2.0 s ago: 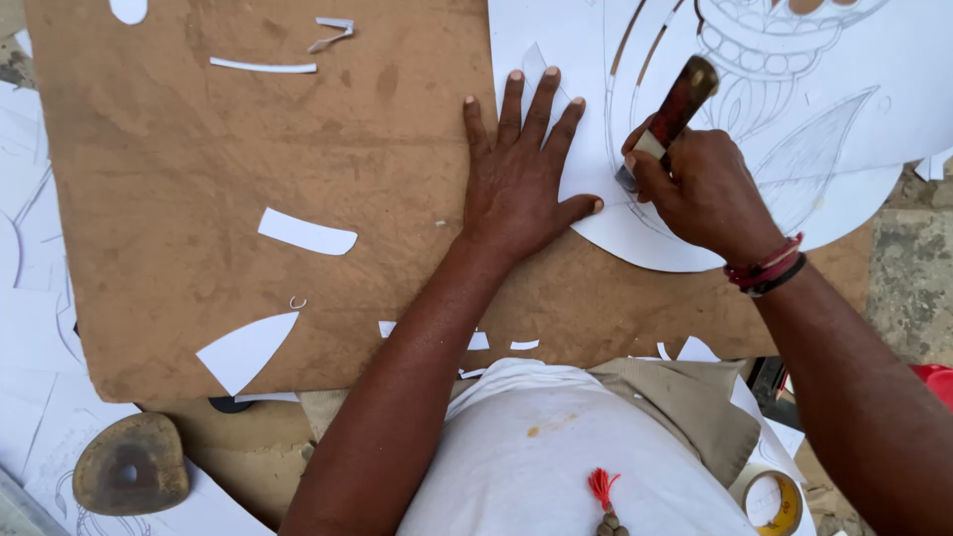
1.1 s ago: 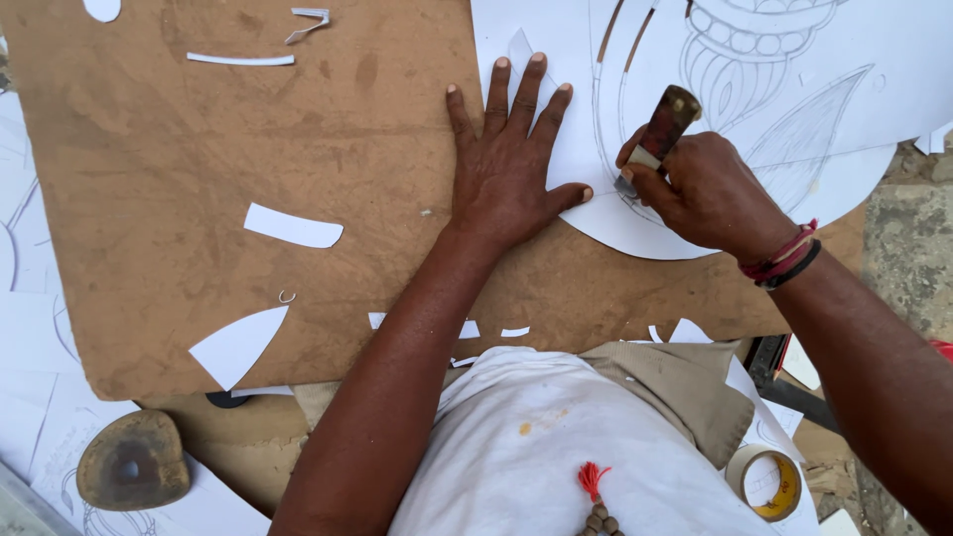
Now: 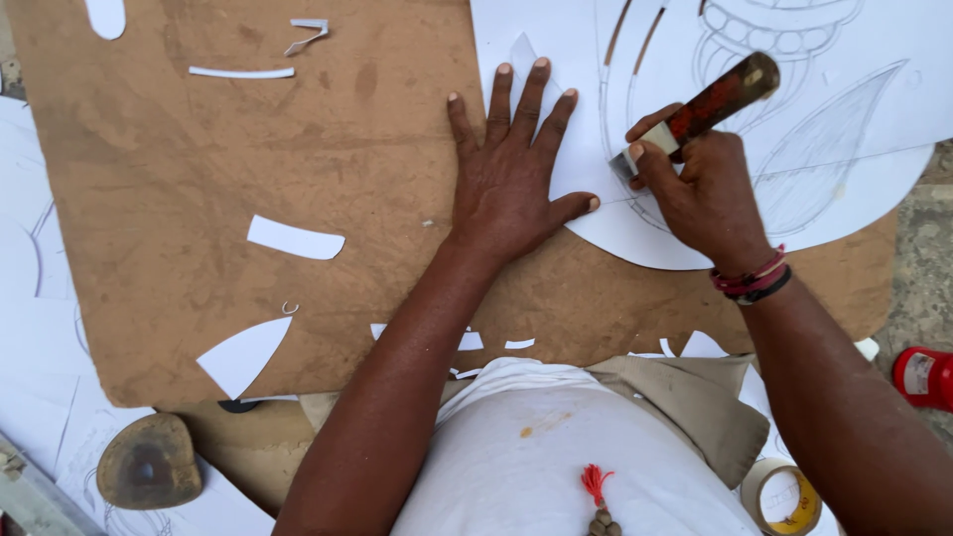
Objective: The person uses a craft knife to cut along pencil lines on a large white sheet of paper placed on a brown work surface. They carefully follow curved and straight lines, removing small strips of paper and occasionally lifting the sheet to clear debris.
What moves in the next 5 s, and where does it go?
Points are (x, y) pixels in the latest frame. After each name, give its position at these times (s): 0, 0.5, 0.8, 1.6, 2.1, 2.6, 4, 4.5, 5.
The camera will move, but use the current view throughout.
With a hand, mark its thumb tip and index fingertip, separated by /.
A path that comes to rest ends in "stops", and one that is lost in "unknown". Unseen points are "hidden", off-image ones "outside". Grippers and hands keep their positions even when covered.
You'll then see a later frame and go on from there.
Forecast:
craft knife with red-brown handle: (694, 116) (662, 157) (747, 122) (679, 104) (707, 130) (690, 119) (708, 150) (726, 170) (744, 167)
large white paper sheet with pencil design: (730, 97) (734, 81) (730, 69) (711, 84) (666, 87) (642, 92) (754, 62) (780, 53) (816, 49)
thin bent paper strip: hidden hidden hidden hidden hidden hidden (622, 190) (622, 169) (605, 65)
left hand: (596, 210)/(570, 91) (589, 209)/(564, 96) (587, 207)/(561, 94) (583, 208)/(557, 91) (628, 185)/(606, 63) (482, 174)/(491, 68) (590, 174)/(627, 147) (605, 142)/(616, 137) (613, 61)/(607, 61)
right hand: (633, 142)/(630, 143) (640, 197)/(676, 214) (673, 143)/(662, 145) (628, 146)/(626, 156) (685, 128)/(683, 135) (671, 120)/(669, 123) (655, 160)/(641, 160) (679, 166)/(661, 160) (695, 159)/(676, 155)

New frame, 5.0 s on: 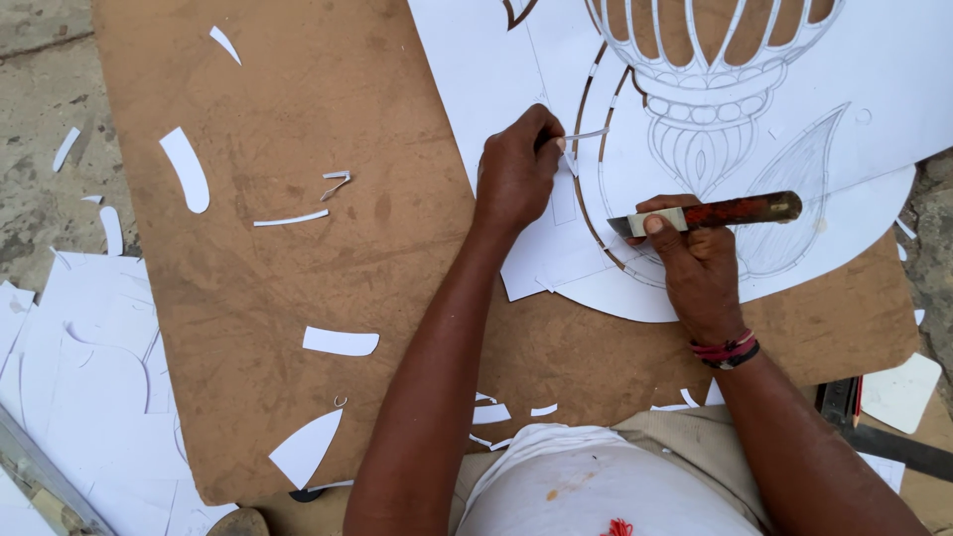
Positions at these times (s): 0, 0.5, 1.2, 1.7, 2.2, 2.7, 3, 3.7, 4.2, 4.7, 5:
craft knife with red-brown handle: (704, 214) (706, 213) (734, 216) (749, 208) (726, 205) (655, 145) (645, 141) (628, 131) (677, 132) (661, 214) (713, 207)
large white paper sheet with pencil design: (706, 107) (706, 107) (706, 107) (706, 107) (692, 101) (659, 117) (653, 119) (642, 136) (631, 124) (646, 119) (646, 119)
thin bent paper strip: (566, 141) (580, 175) (353, 183) stops
left hand: (561, 142)/(557, 143) (567, 176)/(568, 170) (489, 200)/(493, 156) (569, 219)/(567, 218) (601, 252)/(582, 184) (553, 224)/(518, 157) (557, 221)/(519, 155) (554, 218)/(513, 151) (547, 218)/(506, 150) stops
right hand: (649, 216)/(639, 213) (651, 215)/(641, 211) (682, 212)/(667, 210) (700, 205)/(686, 197) (680, 202)/(666, 194) (607, 156)/(600, 157) (597, 151)/(591, 157) (584, 150)/(583, 159) (622, 140)/(612, 144) (611, 223)/(605, 221) (648, 208)/(644, 202)

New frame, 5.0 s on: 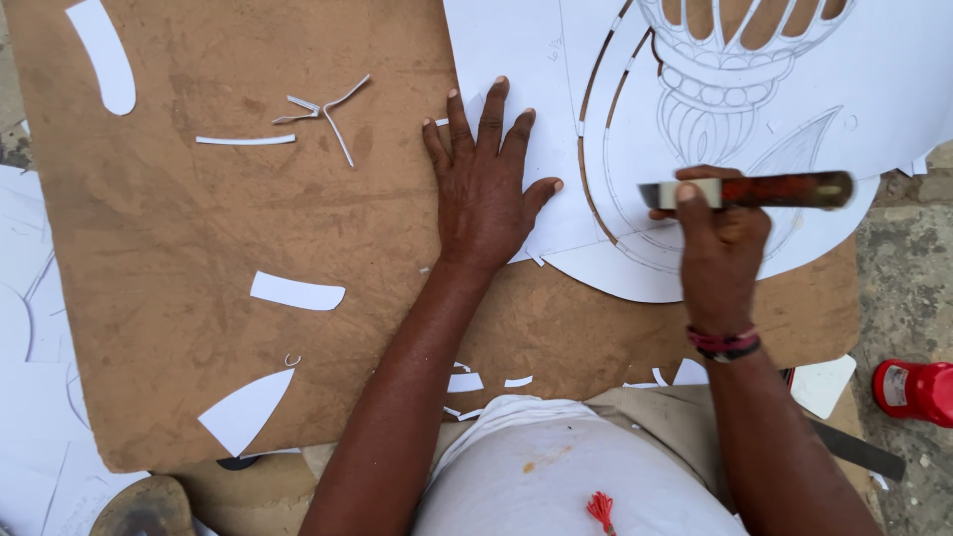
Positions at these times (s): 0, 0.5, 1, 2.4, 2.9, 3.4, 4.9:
craft knife with red-brown handle: (744, 192) (761, 240) (887, 273) hidden hidden hidden (775, 257)
large white paper sheet with pencil design: (712, 92) (721, 89) (767, 79) (727, 63) (742, 48) (742, 68) (787, 70)
short curved paper scrap with pointed tip: hidden (493, 136) (506, 129) (391, 52) outside (368, 69) (432, 133)
thin slightly curved paper strip: (246, 141) (246, 141) (246, 141) (246, 141) (319, 148) (329, 150) (329, 150)
small crumpled paper strip: (301, 109) (301, 109) (301, 109) hidden hidden hidden (360, 205)
left hand: (556, 185)/(526, 113) (512, 174)/(453, 108) (510, 175)/(478, 109) (385, 104)/(373, 25) (412, 18)/outside (377, 124)/(369, 93) (436, 166)/(440, 164)
right hand: (681, 186)/(673, 181) (710, 234)/(697, 227) (821, 259)/(816, 253) unknown

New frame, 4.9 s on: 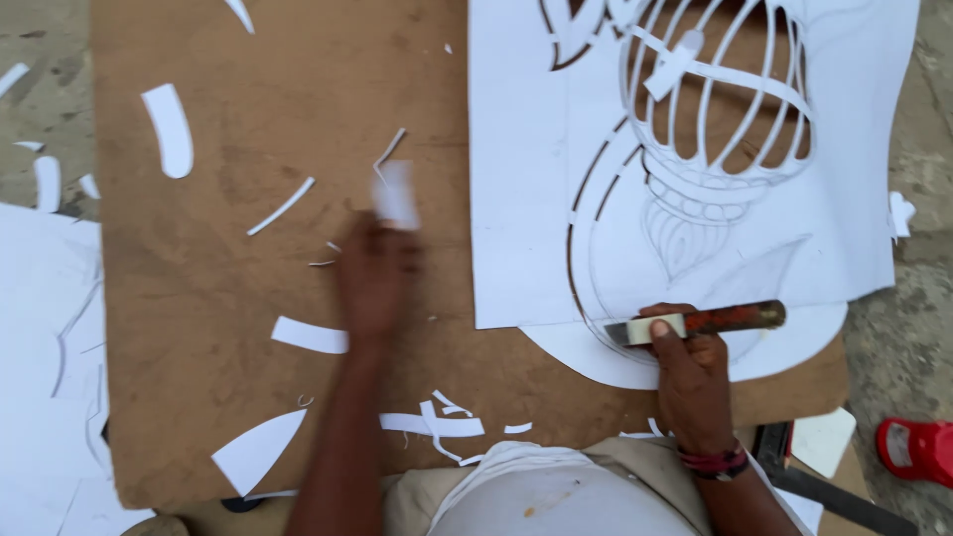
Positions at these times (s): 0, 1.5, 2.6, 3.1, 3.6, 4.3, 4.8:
craft knife with red-brown handle: (695, 323) (896, 323) (647, 162) (642, 159) (635, 162) (634, 165) (631, 174)
large white paper sheet with pencil design: (695, 164) (690, 170) (674, 167) stops
short curved paper scrap with pointed tip: (396, 197) (304, 228) stops
small crumpled paper strip: (326, 256) (187, 275) stops
left hand: (396, 226)/(401, 224) (552, 286)/(537, 226) (554, 282)/(532, 218) stops
right hand: (657, 324)/(641, 320) (898, 316)/(890, 306) (605, 172)/(601, 174) (599, 169)/(596, 172) (592, 177)/(588, 183) (590, 183)/(584, 190) (589, 194)/(582, 198)

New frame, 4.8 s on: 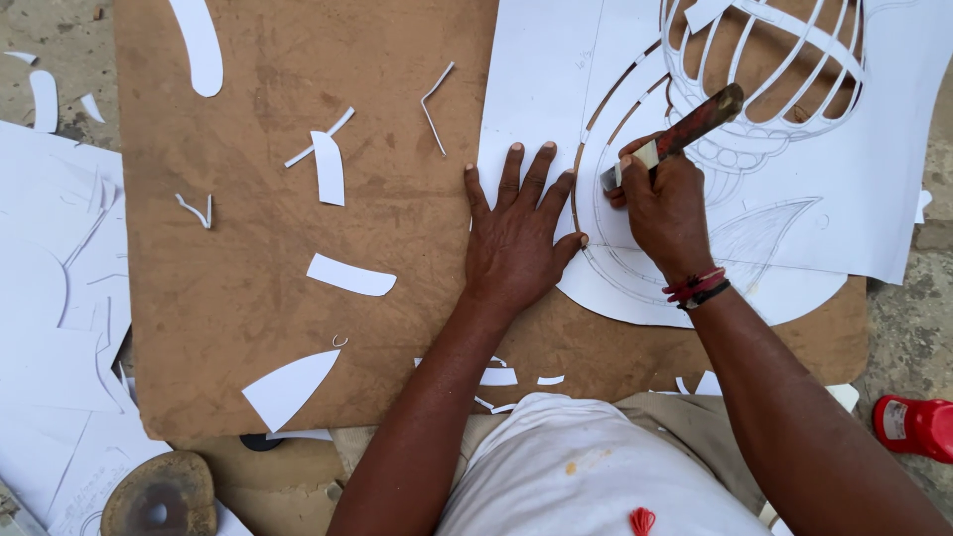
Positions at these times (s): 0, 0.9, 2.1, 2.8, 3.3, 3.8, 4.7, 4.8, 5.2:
craft knife with red-brown handle: (675, 137) (670, 160) (690, 121) (686, 119) (690, 120) (686, 124) (684, 130) (682, 132) (678, 140)
left hand: (581, 241)/(567, 175) (584, 241)/(568, 175) (581, 241)/(568, 176) (586, 244)/(573, 176) (591, 244)/(579, 175) (593, 243)/(578, 175) (595, 240)/(588, 179) stops
right hand: (628, 156)/(618, 160) (624, 183)/(617, 188) (639, 131)/(630, 137) (639, 133)/(630, 143) (640, 134)/(634, 142) (638, 140)/(630, 148) (633, 147)/(622, 158) (633, 149)/(624, 157) (632, 157)/(620, 169)

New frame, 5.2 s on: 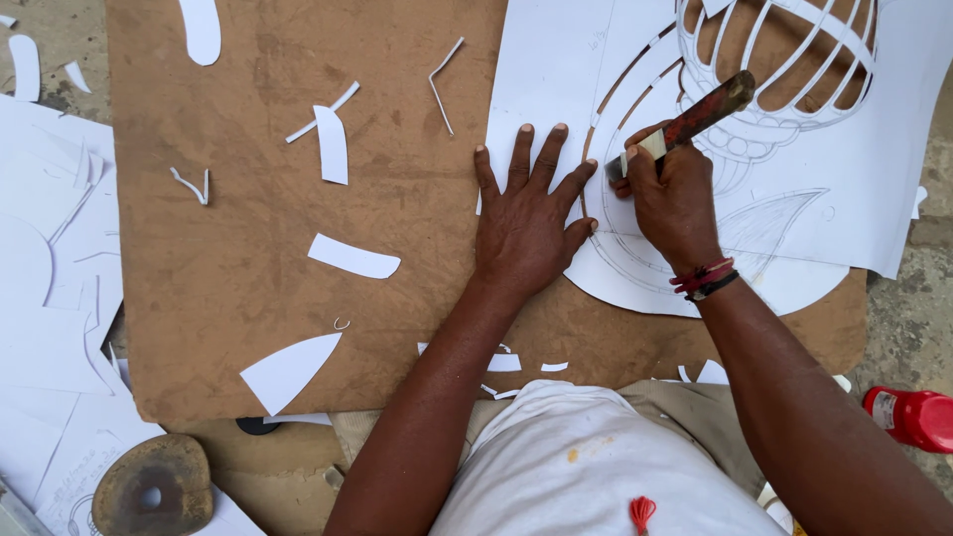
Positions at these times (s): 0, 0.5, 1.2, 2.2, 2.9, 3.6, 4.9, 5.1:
craft knife with red-brown handle: (681, 128) (679, 135) (671, 146) (690, 100) (702, 122) (674, 118) (684, 116) (668, 114)
large white paper sheet with pencil design: (718, 127) (719, 128) (719, 129) (715, 129) (710, 130) (707, 136) stops
right hand: (634, 144)/(621, 156) (631, 154)/(620, 169) (625, 170)/(619, 175) (638, 117)/(629, 126) (647, 137)/(635, 140) (628, 137)/(617, 147) (639, 128)/(629, 126) (627, 128)/(619, 128)

